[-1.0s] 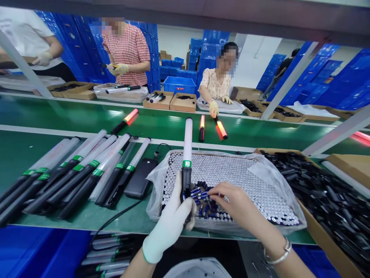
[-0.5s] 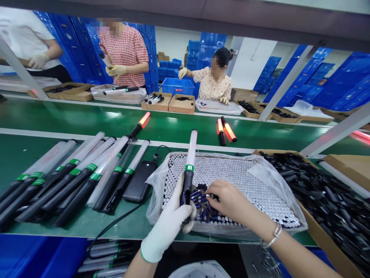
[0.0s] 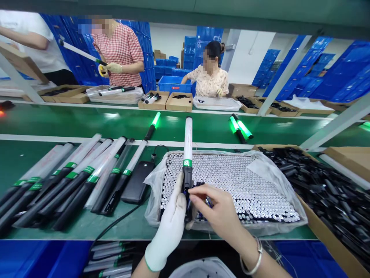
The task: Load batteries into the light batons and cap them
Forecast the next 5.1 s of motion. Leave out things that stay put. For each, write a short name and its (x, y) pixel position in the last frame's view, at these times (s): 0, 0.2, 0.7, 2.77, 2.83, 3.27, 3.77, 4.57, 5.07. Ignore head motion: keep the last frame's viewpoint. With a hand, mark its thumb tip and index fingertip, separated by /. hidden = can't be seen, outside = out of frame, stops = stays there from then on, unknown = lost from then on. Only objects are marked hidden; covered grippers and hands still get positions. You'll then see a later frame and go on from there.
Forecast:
frosted light baton: (190, 168) (192, 166) (192, 168) hidden hidden hidden (243, 164) (174, 156) (178, 150)
blue batteries: (203, 198) (204, 199) (186, 201) hidden hidden hidden hidden (172, 197) hidden
black battery cover: hidden hidden hidden hidden hidden (366, 193) (311, 216) (186, 189) (170, 191)
right hand: (194, 196)/(188, 194) (198, 192)/(193, 187) (208, 202)/(207, 201) (359, 201)/(352, 197) (350, 200)/(346, 196) (354, 192)/(352, 192) (301, 199)/(288, 189) (190, 181)/(191, 183) (169, 197)/(169, 195)

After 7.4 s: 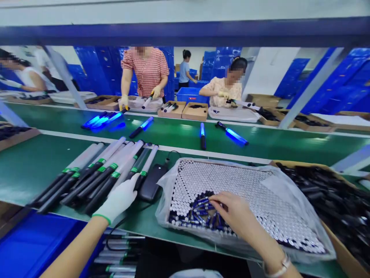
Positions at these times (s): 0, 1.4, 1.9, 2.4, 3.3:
frosted light baton: (143, 174) (194, 170) (200, 168) (199, 173) (199, 172)
blue batteries: (203, 202) (202, 198) hidden hidden (191, 208)
left hand: (133, 189)/(138, 175) (191, 201)/(186, 181) (197, 197)/(193, 180) (195, 192)/(192, 179) (196, 199)/(192, 180)
right hand: (215, 200)/(209, 200) (194, 216)/(197, 221) (217, 197)/(213, 194) (198, 200)/(195, 191) (213, 209)/(207, 192)

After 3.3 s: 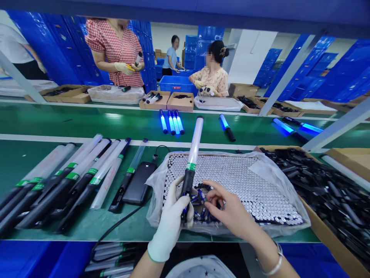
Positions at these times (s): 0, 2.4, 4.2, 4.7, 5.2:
frosted light baton: (191, 168) (306, 160) (185, 114) (264, 131) (264, 131)
blue batteries: (185, 207) (227, 192) hidden hidden hidden
left hand: (189, 196)/(183, 176) (235, 177)/(217, 171) (185, 128)/(181, 126) (136, 167)/(136, 158) (114, 194)/(117, 181)
right hand: (208, 203)/(200, 187) (361, 204)/(351, 194) unknown

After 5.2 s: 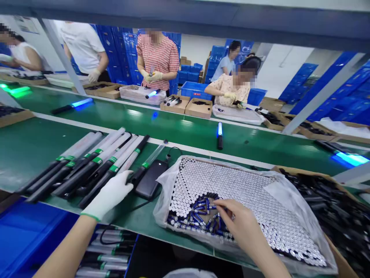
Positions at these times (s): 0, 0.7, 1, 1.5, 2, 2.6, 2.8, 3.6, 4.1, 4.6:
clear light baton: (146, 166) (191, 166) (196, 168) (194, 168) (192, 169) (192, 169) (192, 167) (191, 167) (191, 167) (198, 176)
blue batteries: (212, 205) (200, 209) (201, 201) (205, 200) (203, 216) hidden hidden hidden (188, 197) (189, 198)
left hand: (129, 183)/(132, 172) (177, 186)/(186, 176) (184, 188)/(189, 176) (183, 189)/(187, 177) (189, 194)/(187, 178) (194, 197)/(186, 174) (194, 196)/(187, 175) unknown
right hand: (217, 207)/(211, 205) (201, 216)/(202, 202) (198, 215)/(194, 214) (202, 219)/(192, 212) (193, 211)/(191, 208) (207, 207)/(201, 210) (207, 207)/(201, 208) (205, 207)/(203, 201) (190, 202)/(190, 199) (209, 208)/(203, 208)

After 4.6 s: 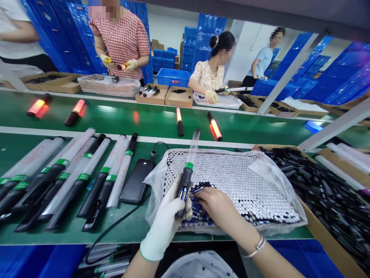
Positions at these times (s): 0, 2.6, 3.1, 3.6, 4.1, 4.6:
clear light baton: (188, 170) hidden hidden (248, 164) (212, 165) (201, 164)
black battery cover: hidden hidden (361, 199) (261, 199) (208, 189) (199, 204)
right hand: (204, 199)/(197, 201) outside (362, 200)/(348, 185) (275, 209)/(260, 181) (210, 193)/(206, 187) (206, 199)/(202, 189)

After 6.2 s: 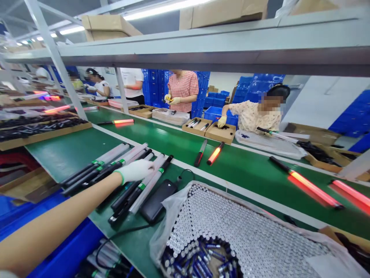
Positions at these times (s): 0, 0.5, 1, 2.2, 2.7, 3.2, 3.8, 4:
frosted light baton: (153, 182) (150, 176) (184, 242) (101, 157) (93, 162) (106, 164) hidden hidden
left hand: (159, 174)/(157, 174) (141, 190)/(150, 173) (134, 232)/(131, 195) (90, 169)/(101, 160) (80, 176)/(93, 163) (92, 178)/(102, 164) (110, 178)/(112, 172) (109, 175)/(113, 169)

